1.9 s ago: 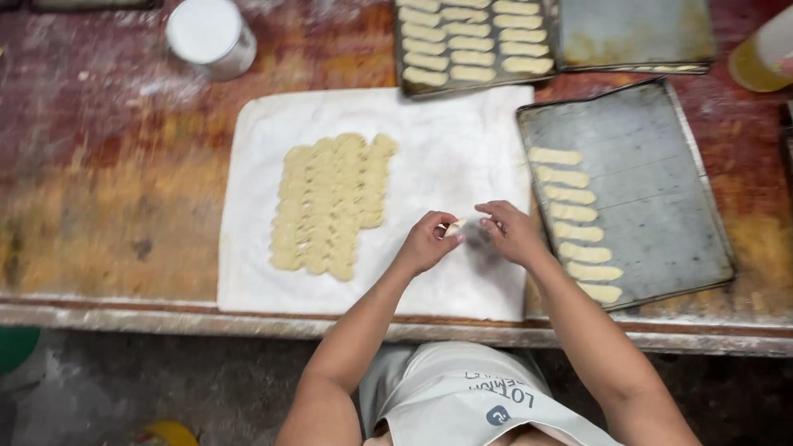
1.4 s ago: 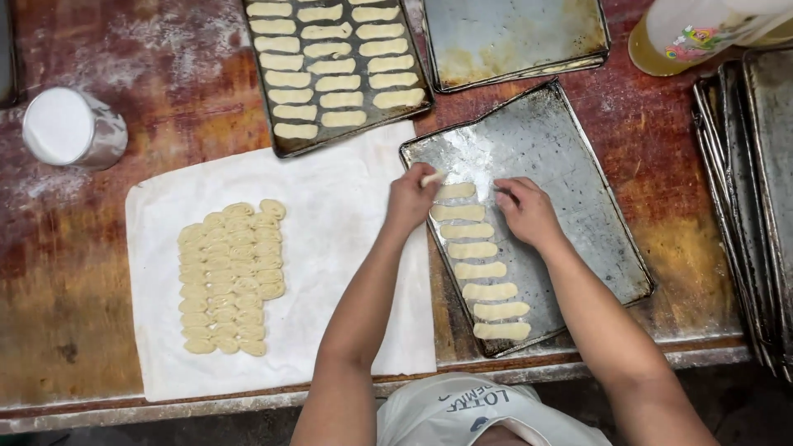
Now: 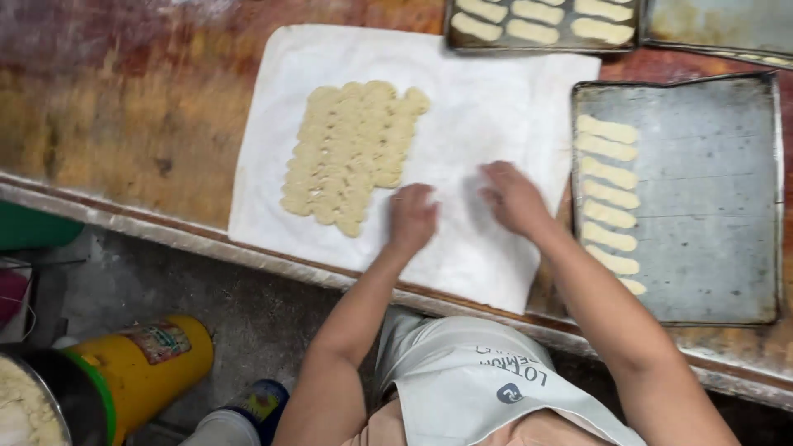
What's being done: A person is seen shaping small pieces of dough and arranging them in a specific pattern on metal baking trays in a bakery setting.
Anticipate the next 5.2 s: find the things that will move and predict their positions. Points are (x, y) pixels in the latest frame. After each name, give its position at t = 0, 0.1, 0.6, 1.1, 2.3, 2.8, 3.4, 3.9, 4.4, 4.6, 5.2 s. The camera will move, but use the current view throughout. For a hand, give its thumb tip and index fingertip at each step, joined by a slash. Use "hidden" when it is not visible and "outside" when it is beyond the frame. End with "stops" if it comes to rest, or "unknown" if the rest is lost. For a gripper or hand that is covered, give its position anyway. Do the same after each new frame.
dented metal baking tray: (678, 201) (678, 201) (678, 201) (678, 201) (678, 201) (669, 195) (656, 198) stops
pale dough piece: hidden hidden (433, 246) (600, 127) (602, 114) (601, 95) stops
pale dough piece: hidden hidden hidden hidden hidden hidden hidden (425, 202) (646, 296) (639, 292) (646, 318)
left hand: (436, 206)/(434, 189) (390, 200)/(388, 186) (424, 248)/(424, 249) (604, 128)/(607, 108) (624, 129)/(610, 99) (602, 249)/(590, 226) (406, 187)/(408, 179) (416, 208)/(418, 204) (643, 304)/(646, 295) (634, 300)/(639, 293) (675, 351)/(656, 303)
right hand: (484, 194)/(480, 166) (428, 195)/(416, 177) (466, 188)/(459, 172) (624, 132)/(622, 129) (604, 137)/(615, 108) (763, 228)/outside (591, 206)/(618, 180) (516, 235)/(530, 214) (706, 306)/(716, 293) (654, 303)/(650, 290) (643, 347)/(663, 304)

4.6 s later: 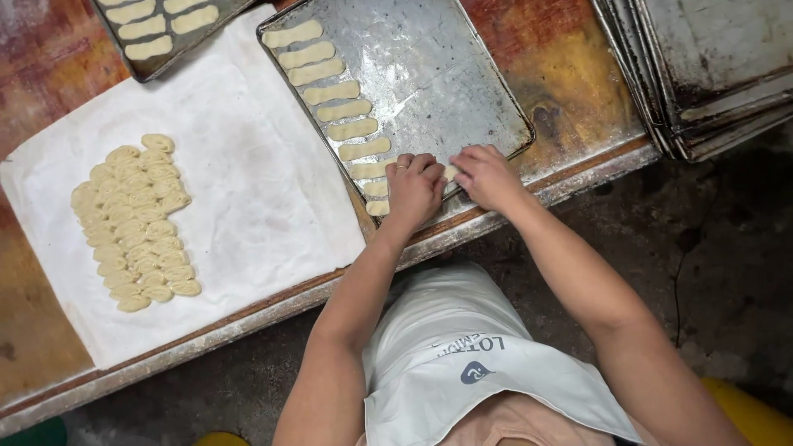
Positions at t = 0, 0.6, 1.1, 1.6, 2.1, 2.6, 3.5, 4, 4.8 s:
pale dough piece: (449, 172) (453, 193) (445, 184) (438, 176) stops
pale dough piece: hidden hidden hidden (220, 219) (420, 154) (436, 156) (427, 157) stops
pale dough piece: hidden hidden hidden hidden hidden hidden hidden (219, 217) (422, 138)
left hand: (443, 184)/(443, 175) (469, 209)/(447, 177) (305, 205)/(288, 189) (214, 225)/(217, 220) (420, 163)/(417, 150) (429, 162)/(427, 154) (214, 196)/(199, 189) (210, 224)/(215, 220) (413, 145)/(411, 130)
right hand: (454, 175)/(452, 165) (462, 218)/(455, 173) (401, 196)/(409, 154) (246, 231)/(247, 204) (441, 140)/(435, 121) (446, 157)/(448, 150) (284, 197)/(272, 176) (178, 176)/(170, 172) (433, 138)/(432, 122)

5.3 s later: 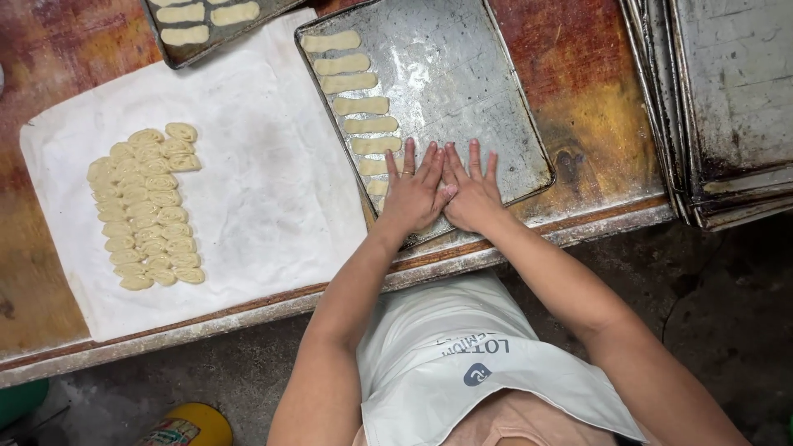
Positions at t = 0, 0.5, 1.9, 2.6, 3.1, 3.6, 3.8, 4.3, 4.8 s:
pale dough piece: hidden hidden (435, 141) (426, 163) (423, 141) stops
pale dough piece: hidden hidden (176, 147) (176, 147) (176, 147) (216, 170) (202, 165) (424, 113) (420, 125)
left hand: (456, 187)/(443, 154) (374, 183)/(352, 147) (424, 142)/(424, 135) (435, 171)/(419, 140) (216, 163)/(198, 151) (206, 176)/(212, 169) (217, 163)/(219, 153) (415, 116)/(419, 103) (413, 125)/(411, 118)
right hand: (443, 198)/(444, 161) (404, 186)/(422, 144) (445, 139)/(445, 128) (424, 176)/(434, 139) (290, 165)/(279, 142) (179, 136)/(170, 127) (176, 175)/(169, 140) (436, 109)/(433, 104) (423, 121)/(429, 122)

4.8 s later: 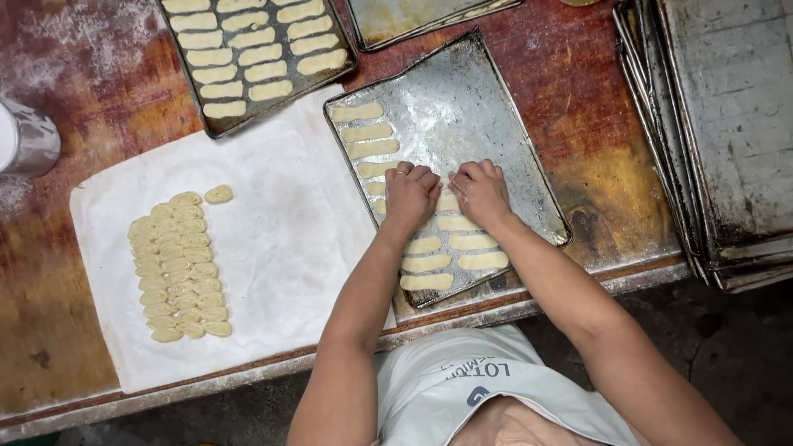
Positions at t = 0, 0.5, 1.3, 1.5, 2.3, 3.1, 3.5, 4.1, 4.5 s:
pale dough piece: (218, 195) (218, 195) (231, 189) (235, 197) (435, 160) (433, 181) (434, 158) stops
pale dough piece: hidden hidden hidden hidden hidden hidden hidden (255, 316) (301, 254)
left hand: (440, 187)/(437, 181) (456, 213)/(436, 182) (229, 198)/(231, 193) (230, 206)/(234, 202) (424, 162)/(422, 149) (441, 192)/(426, 161) (312, 267)/(290, 247) (227, 344)/(232, 340) (288, 274)/(283, 257)
right hand: (450, 184)/(454, 184) (445, 218)/(447, 179) (231, 195)/(234, 189) (237, 204)/(236, 200) (444, 159)/(445, 151) (433, 198)/(438, 160) (336, 228)/(333, 205) (217, 315)/(211, 311) (266, 282)/(265, 258)

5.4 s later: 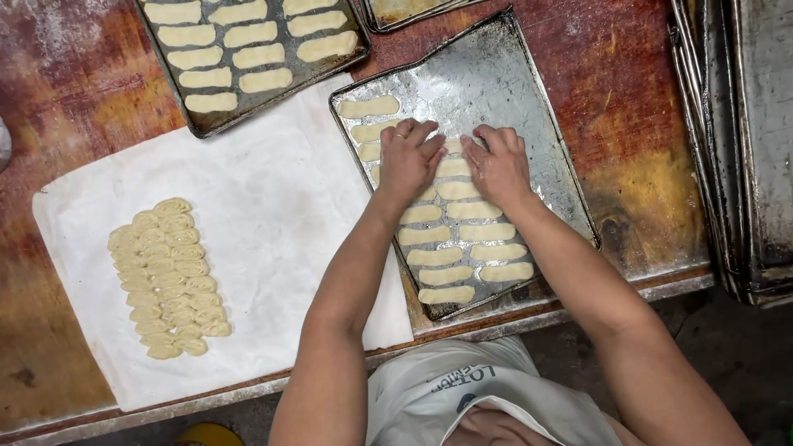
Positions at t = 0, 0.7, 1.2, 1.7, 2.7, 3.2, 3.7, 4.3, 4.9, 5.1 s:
pale dough piece: hidden hidden (228, 327) (333, 263) (442, 144) (436, 135) (429, 125) stops
pale dough piece: hidden hidden hidden hidden hidden hidden (212, 303) (309, 253) (428, 103) (427, 104)
left hand: (443, 150)/(443, 141) (380, 256)/(359, 220) (221, 347)/(226, 345) (332, 263)/(331, 243) (457, 147)/(445, 112) (397, 209)/(375, 166) (206, 318)/(209, 316) (310, 255)/(309, 243) (423, 111)/(425, 93) (417, 107)/(416, 101)
right hand: (464, 152)/(464, 146) (395, 196)/(401, 160) (205, 323)/(201, 319) (324, 273)/(322, 264) (446, 154)/(443, 118) (404, 164)/(411, 122) (212, 301)/(209, 295) (301, 266)/(302, 251) (433, 112)/(434, 94) (434, 103)/(436, 98)

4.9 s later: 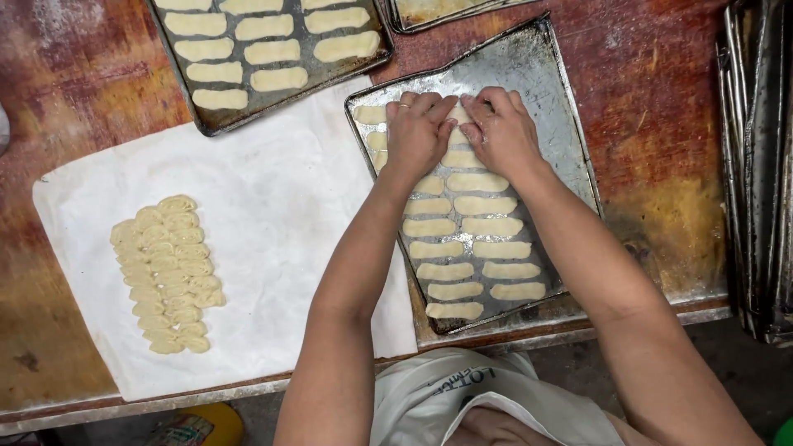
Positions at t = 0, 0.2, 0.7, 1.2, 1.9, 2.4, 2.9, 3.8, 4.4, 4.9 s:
pale dough piece: (458, 114) (458, 116) (456, 133) (453, 119) stops
pale dough piece: hidden hidden hidden hidden (241, 317) (445, 125) (450, 90) (455, 83) stops
pale dough piece: hidden hidden hidden hidden hidden hidden hidden hidden (245, 306) (385, 297)
left hand: (453, 122)/(457, 103) (447, 119)/(447, 112) (467, 152)/(450, 111) (250, 326)/(241, 319) (249, 314)/(246, 310) (437, 129)/(440, 112) (443, 94)/(443, 83) (394, 224)/(369, 183) (242, 314)/(247, 308) (390, 308)/(390, 275)
right hand: (464, 125)/(466, 105) (467, 116)/(469, 110) (451, 154)/(467, 109) (297, 262)/(284, 244) (225, 336)/(214, 307) (454, 133)/(455, 120) (452, 94)/(460, 90) (392, 165)/(398, 121) (213, 269)/(205, 262) (388, 305)/(388, 289)

